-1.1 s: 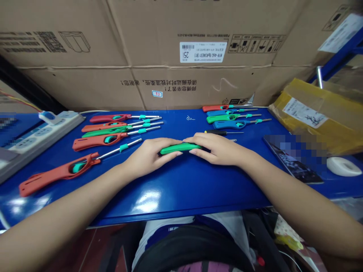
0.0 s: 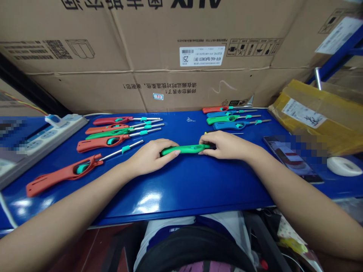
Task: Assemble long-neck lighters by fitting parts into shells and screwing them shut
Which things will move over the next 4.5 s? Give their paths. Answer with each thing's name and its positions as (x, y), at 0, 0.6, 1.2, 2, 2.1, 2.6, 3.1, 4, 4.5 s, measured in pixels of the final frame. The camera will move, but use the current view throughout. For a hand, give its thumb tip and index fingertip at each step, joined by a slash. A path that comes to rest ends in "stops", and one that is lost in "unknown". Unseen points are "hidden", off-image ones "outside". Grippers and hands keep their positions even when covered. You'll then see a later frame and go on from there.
green long-neck lighter: (192, 150) (189, 151) (197, 153) (198, 153) (197, 154) (198, 154) (198, 154) (203, 154) (203, 154)
black and yellow screwdriver: (218, 133) (216, 131) (214, 116) (208, 119) (207, 118) (214, 113) (212, 114) (209, 125) (204, 128)
tiny silver screw: hidden hidden hidden hidden hidden (196, 122) (191, 122) (182, 146) (179, 149)
left hand: (180, 152)/(181, 149) (172, 157)/(174, 150) (182, 163)/(183, 152) (176, 162)/(180, 154) (176, 162)/(180, 153) (177, 162)/(182, 154) (178, 163)/(182, 154) (184, 156)/(184, 147) (182, 152)/(182, 152)
right hand: (201, 152)/(202, 150) (212, 136)/(210, 127) (211, 122)/(209, 115) (209, 123)/(206, 116) (209, 122)/(207, 116) (215, 114)/(214, 109) (213, 115)/(213, 111) (217, 107)/(215, 114) (212, 112)/(210, 119)

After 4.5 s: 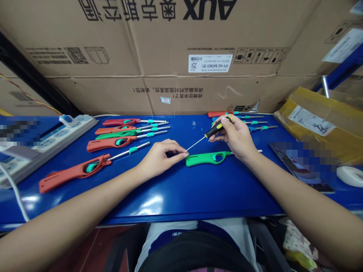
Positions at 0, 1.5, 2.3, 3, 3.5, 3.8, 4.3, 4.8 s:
black and yellow screwdriver: (212, 132) (210, 134) (192, 132) (203, 133) (200, 137) (198, 139) (199, 138) (197, 139)
tiny silver screw: (185, 152) (184, 154) (184, 154) (192, 157) (191, 158) (191, 159) hidden hidden
left hand: (189, 155)/(188, 155) (186, 157)/(186, 157) (186, 156)/(183, 157) (191, 168)/(193, 156) stops
right hand: (220, 116)/(217, 123) (216, 120)/(216, 124) (184, 129)/(184, 123) (200, 120)/(197, 118) (195, 126)/(194, 121) (194, 129)/(192, 123) (193, 128)/(191, 114) unknown

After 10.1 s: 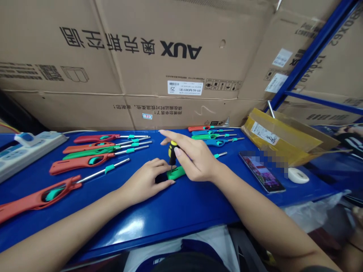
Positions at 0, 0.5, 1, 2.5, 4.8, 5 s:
green long-neck lighter: (180, 172) (182, 171) (179, 173) (188, 172) hidden (204, 134)
black and yellow screwdriver: (172, 156) (175, 154) (174, 153) (201, 138) (209, 131) (210, 130)
right hand: (171, 151)/(159, 139) (170, 149)/(165, 139) (171, 157)/(160, 139) (193, 119)/(193, 116) (208, 134)/(208, 133) (208, 132)/(209, 128)

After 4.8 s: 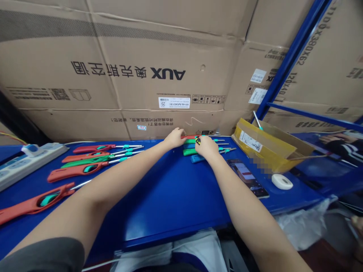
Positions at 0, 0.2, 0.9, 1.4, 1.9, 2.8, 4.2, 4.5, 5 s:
black and yellow screwdriver: (199, 140) (199, 140) (196, 143) (175, 161) (171, 163) stops
blue lighter body shell: (197, 159) (199, 158) (186, 166) (166, 176) (164, 180) (159, 183) (163, 183) stops
blue lighter cover shell: (197, 157) (199, 157) (185, 164) (165, 173) (159, 169) (156, 168) stops
lighter gas tank with wired metal neck: hidden hidden hidden hidden (160, 178) (160, 176) (150, 174) (150, 176) (148, 178)
teal lighter trigger: hidden hidden (195, 165) (174, 175) (171, 180) stops
right hand: (197, 143)/(198, 142) (197, 141)/(198, 138) (193, 146)/(193, 144) (174, 166)/(170, 160) (168, 160)/(170, 161) (164, 177)/(166, 176) (167, 175)/(167, 174) (174, 175)/(172, 177) (169, 169)/(170, 167)

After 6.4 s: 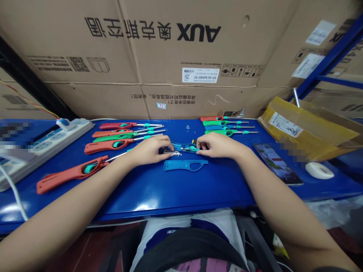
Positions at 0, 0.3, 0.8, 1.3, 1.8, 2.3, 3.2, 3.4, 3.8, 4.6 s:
left hand: (173, 154)/(173, 152) (175, 155)/(173, 152) (176, 153)/(174, 152) (176, 157)/(174, 155) (179, 165)/(180, 161) (180, 162)/(178, 158) (178, 159)/(185, 152) (177, 159)/(184, 156) (178, 163)/(183, 156) (177, 169)/(179, 161)
right hand: (199, 153)/(201, 151) (198, 150)/(200, 149) (203, 147)/(201, 149) (202, 158)/(204, 157) (206, 156)/(205, 154) (207, 156)/(206, 155) (200, 159)/(202, 156) (198, 159)/(202, 157) (199, 161)/(202, 159) (208, 164)/(210, 159)

